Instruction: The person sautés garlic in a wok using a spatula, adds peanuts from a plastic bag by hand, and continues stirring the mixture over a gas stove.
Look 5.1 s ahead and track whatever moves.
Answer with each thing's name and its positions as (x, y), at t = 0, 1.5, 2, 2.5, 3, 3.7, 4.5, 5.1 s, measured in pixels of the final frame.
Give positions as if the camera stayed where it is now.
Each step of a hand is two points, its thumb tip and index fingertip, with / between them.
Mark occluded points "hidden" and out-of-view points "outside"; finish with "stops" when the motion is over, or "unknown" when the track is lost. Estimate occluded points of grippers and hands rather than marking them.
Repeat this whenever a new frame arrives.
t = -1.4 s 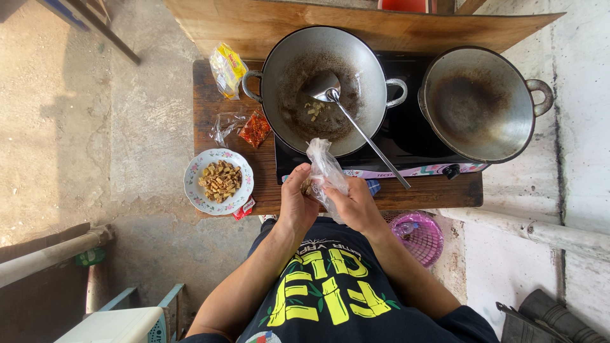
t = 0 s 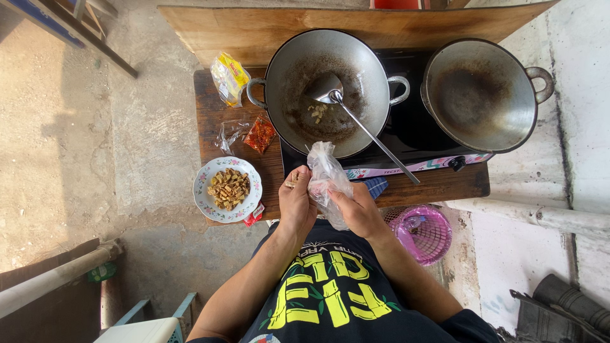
clear plastic bag: (328, 183) (351, 198) (338, 191) (333, 189) (335, 189) (339, 188) (334, 195) (333, 191)
handful of peanuts: (294, 180) hidden hidden hidden hidden hidden (266, 194) (280, 216)
left hand: (303, 168)/(309, 169) (237, 164)/(240, 167) (242, 147)/(235, 149) (245, 150)/(241, 146) (243, 148)/(240, 148) (242, 142)/(233, 140) (263, 186)/(272, 190) (270, 188)/(289, 194)
right hand: (331, 190)/(318, 190) (356, 207)/(342, 210) (342, 205)/(329, 208) (339, 207)/(324, 205) (339, 207)/(324, 208) (343, 205)/(328, 204) (343, 203)/(331, 207) (354, 181)/(324, 175)

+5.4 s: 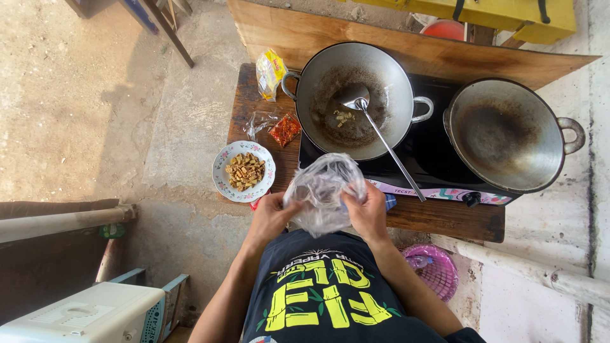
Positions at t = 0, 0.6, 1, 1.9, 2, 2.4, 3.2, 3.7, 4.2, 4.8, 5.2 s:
clear plastic bag: (324, 193) (305, 202) (295, 204) (312, 186) stops
metal spatula: (377, 132) (377, 132) (377, 132) (377, 132) (377, 132) (377, 132) (408, 124) (415, 138) (407, 139) (403, 130) (397, 122)
handful of peanuts: hidden hidden hidden hidden hidden (289, 192) (305, 203) (295, 173) (289, 176) (287, 199) (287, 196)
left hand: (304, 206)/(303, 207) (283, 199)/(272, 208) (278, 220)/(271, 226) (270, 196)/(267, 204) (270, 187)/(271, 201) (290, 170)/(293, 181) (299, 183)/(304, 196) (283, 157)/(304, 151) (285, 161)/(299, 152) (283, 172)/(286, 186) (283, 173)/(289, 185)
right hand: (344, 195)/(342, 189) (332, 185)/(329, 187) (326, 193)/(319, 195) (325, 207)/(339, 195) (334, 212)/(344, 201) (379, 198)/(402, 181) (447, 160)/(444, 147) (454, 163)/(451, 167) (445, 169)/(442, 165) (435, 160)/(431, 153) (431, 155)/(428, 147)

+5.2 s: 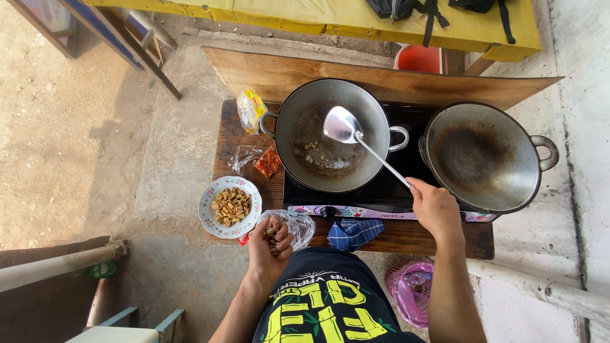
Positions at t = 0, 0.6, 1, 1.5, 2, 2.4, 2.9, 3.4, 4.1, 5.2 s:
metal spatula: (376, 156) (370, 160) (366, 162) (376, 154) (379, 151) (382, 152) (374, 167) (369, 167) (376, 163) (380, 157)
chopped garlic pieces: (311, 150) (311, 150) (312, 151) (316, 151) (316, 151) (316, 151) (323, 150) (319, 153) (329, 143) (326, 148)
right hand: (412, 187)/(408, 179) (408, 189)/(403, 181) (407, 191)/(402, 184) (413, 191)/(408, 180) (404, 185)/(402, 174) (409, 187)/(406, 176) (410, 196)/(405, 188) (410, 200)/(404, 192) (411, 195)/(407, 186) (412, 191)/(409, 181)

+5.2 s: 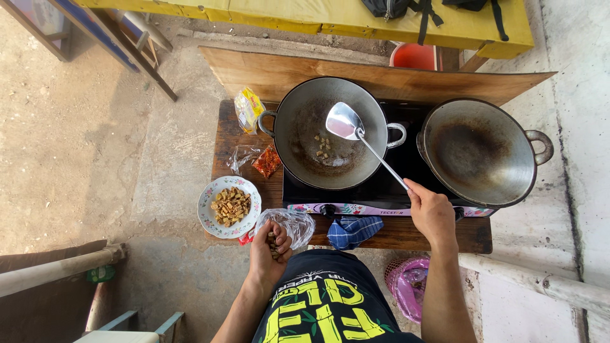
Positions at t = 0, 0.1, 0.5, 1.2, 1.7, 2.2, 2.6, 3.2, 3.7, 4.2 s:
metal spatula: (376, 154) (377, 154) (378, 157) (376, 168) (371, 166) (383, 158) (376, 162) (397, 158) (376, 174) (359, 168)
chopped garlic pieces: (323, 147) (323, 147) (323, 147) (321, 147) (319, 144) (326, 140) (324, 142) (323, 140) (323, 140) (321, 127)
right hand: (408, 188)/(405, 178) (409, 189)/(406, 179) (410, 190)/(406, 182) (420, 200)/(415, 193) (410, 196)/(404, 188) (414, 190)/(410, 182) (409, 192)/(404, 184) (449, 172)/(440, 169) (421, 185)/(413, 183) (394, 194)/(389, 189)

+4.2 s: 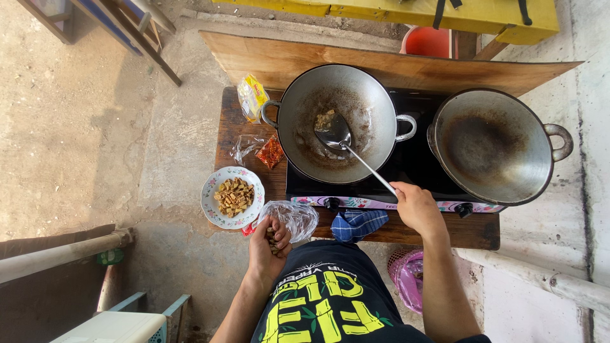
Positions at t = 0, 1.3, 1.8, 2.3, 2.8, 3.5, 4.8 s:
metal spatula: (363, 163) (355, 157) (381, 160) (360, 152) (355, 143) (377, 144) (354, 145)
chopped garlic pieces: (325, 120) (314, 120) (333, 130) (313, 121) (317, 106) (339, 109) (316, 117)
right hand: (398, 191)/(393, 186) (389, 185)/(384, 178) (425, 186)/(418, 176) (402, 176)/(394, 169) (394, 171)/(388, 163) (412, 175)/(407, 167) (393, 172)/(386, 163)

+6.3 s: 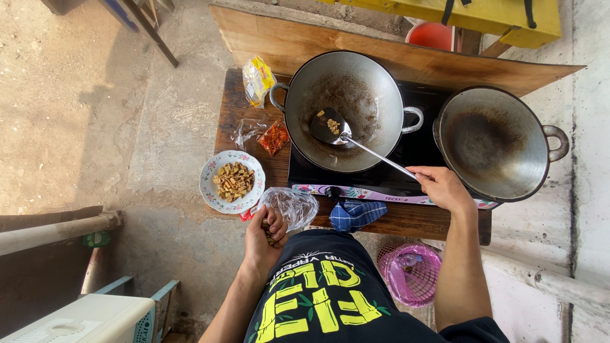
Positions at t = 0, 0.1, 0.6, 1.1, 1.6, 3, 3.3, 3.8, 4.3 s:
metal spatula: (368, 151) (367, 151) (371, 151) (367, 164) (373, 167) (374, 166) (375, 162) (380, 158) (372, 169)
chopped garlic pieces: (333, 125) (331, 127) (332, 132) (330, 142) (335, 145) (335, 145) (336, 141) (337, 134) (331, 152)
right hand: (417, 177)/(409, 168) (416, 179)/(407, 170) (424, 177)/(414, 169) (420, 194)/(411, 185) (429, 199)/(420, 188) (430, 196)/(420, 187) (430, 193)/(421, 185) (435, 190)/(425, 181) (429, 205)/(420, 194)

